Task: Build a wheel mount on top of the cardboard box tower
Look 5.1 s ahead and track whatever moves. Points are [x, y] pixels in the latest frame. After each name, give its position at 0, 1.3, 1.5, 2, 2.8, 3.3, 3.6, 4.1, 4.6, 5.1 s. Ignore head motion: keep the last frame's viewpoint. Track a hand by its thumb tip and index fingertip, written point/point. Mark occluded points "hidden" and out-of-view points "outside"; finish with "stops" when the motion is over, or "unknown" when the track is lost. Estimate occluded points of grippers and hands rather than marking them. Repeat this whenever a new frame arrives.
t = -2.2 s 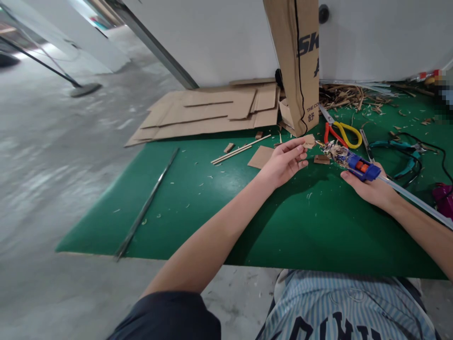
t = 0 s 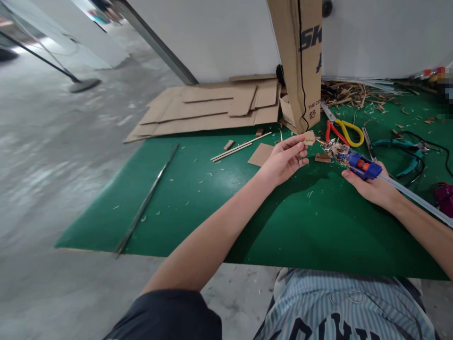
right hand: [339, 172]/[353, 180] [338, 174]/[346, 179] [340, 173]/[350, 179] [339, 174]/[341, 175] [339, 174]/[352, 181] [340, 172]/[344, 175] [339, 172]/[349, 179] [339, 172]/[350, 179] [341, 171]/[347, 176] [343, 170]/[346, 172]

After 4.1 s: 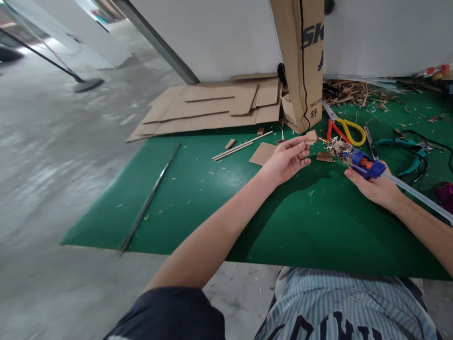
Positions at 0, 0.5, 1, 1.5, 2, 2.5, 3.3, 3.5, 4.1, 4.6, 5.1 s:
blue hot glue gun: [360, 161] [361, 160] [363, 159] [361, 162] [360, 162] [359, 163] [355, 143] [352, 143] [358, 139] stops
small folded cardboard bracket: [311, 137] [311, 137] [311, 137] [313, 138] [311, 137] [301, 130] [310, 138] [313, 139] [305, 97] outside hidden
left hand: [306, 143]/[307, 139] [308, 144]/[308, 139] [309, 144]/[309, 140] [309, 147]/[311, 141] [309, 145]/[309, 140] [299, 140]/[300, 136] [306, 142]/[304, 130] [310, 142]/[308, 130] [293, 115]/[298, 85] [261, 42]/outside outside
right hand: [341, 171]/[351, 178] [343, 169]/[348, 175] [344, 169]/[347, 171] [342, 171]/[345, 172] [342, 171]/[344, 172] [341, 172]/[345, 173] [365, 154]/[367, 134] [363, 155]/[363, 138] [373, 107]/[360, 97] [324, 9]/outside outside

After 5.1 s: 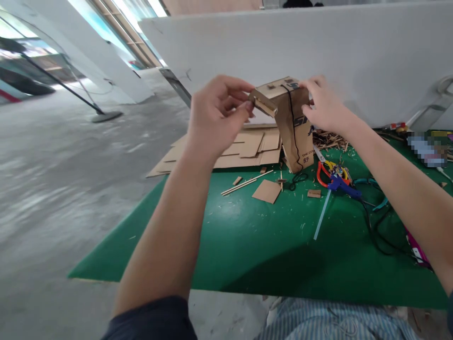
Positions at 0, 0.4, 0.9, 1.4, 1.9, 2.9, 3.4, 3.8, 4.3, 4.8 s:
small folded cardboard bracket: [264, 103] [265, 79] [271, 79] [277, 79] [277, 82] [276, 83] [270, 83] stops
left hand: [259, 108]/[251, 89] [251, 70]/[263, 66] [257, 64]/[272, 68] [264, 64]/[279, 71] [260, 65]/[275, 73] [264, 66]/[278, 73] [261, 51]/[271, 41] [284, 105]/[264, 86] [282, 112]/[282, 113] [286, 117]/[285, 121]
right hand: [302, 107]/[294, 88] [291, 109]/[284, 78] [290, 109]/[283, 84] [294, 109]/[283, 83] [295, 110]/[281, 87] [292, 109]/[283, 86] [301, 104]/[289, 73] [294, 98]/[285, 76] [295, 99]/[283, 77] [303, 103]/[276, 67]

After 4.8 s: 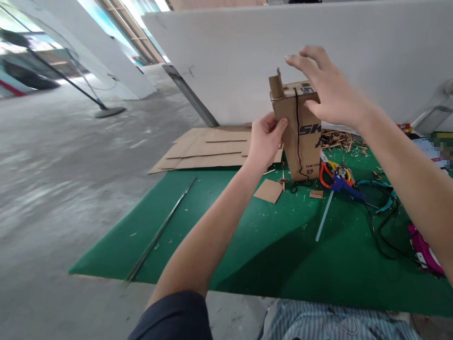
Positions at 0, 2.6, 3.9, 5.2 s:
small folded cardboard bracket: [276, 85] hidden [277, 89] [411, 54]
cardboard box tower: [300, 132] [300, 135] [300, 136] [340, 104]
left hand: [292, 117]/[290, 120] [282, 113]/[277, 112] [266, 80]/[270, 86] [315, 173]/[320, 161]

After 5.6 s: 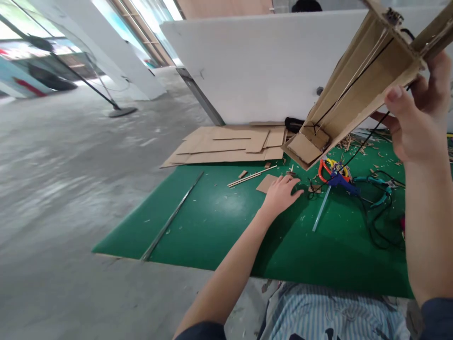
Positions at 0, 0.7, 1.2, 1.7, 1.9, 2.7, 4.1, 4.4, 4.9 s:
blue hot glue gun: [338, 179] [338, 179] [338, 179] [338, 179] [348, 177] [410, 122] [390, 136] [391, 135] [383, 141]
small folded cardboard bracket: [435, 33] [332, 108] [295, 131] [310, 111] [310, 101] [304, 98] [305, 100] stops
cardboard box tower: [354, 90] [307, 114] [284, 124] [286, 117] [286, 114] [283, 114] [287, 115] stops
left hand: [300, 189]/[298, 181] [274, 175]/[280, 171] [233, 156]/[229, 136] [265, 135]/[276, 83] [276, 135]/[274, 78] [281, 130]/[265, 78] [281, 129]/[273, 90] stops
right hand: [389, 94]/[413, 44] [321, 148]/[338, 74] [297, 174]/[311, 84] [331, 132]/[328, 97] [344, 174]/[343, 162] [381, 116]/[375, 122] [354, 139]/[365, 149] [356, 140]/[368, 148] [349, 142]/[362, 152]

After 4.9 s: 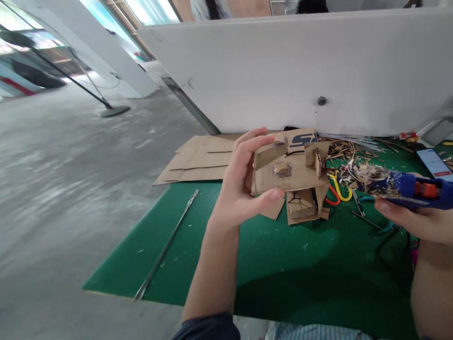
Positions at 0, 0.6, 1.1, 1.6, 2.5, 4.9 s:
blue hot glue gun: [403, 186] [407, 188] [411, 177] [400, 190] hidden hidden
small folded cardboard bracket: [314, 159] [312, 158] [318, 157] [324, 139] [331, 144] [319, 141]
left hand: [286, 202]/[277, 141] [285, 197]/[277, 140] [280, 209]/[283, 142] [286, 191]/[282, 147] [317, 217]/[287, 162] [311, 210]/[278, 159]
right hand: [369, 205]/[385, 217] [374, 208]/[388, 214] [375, 199]/[382, 208] [370, 200]/[383, 201] unknown

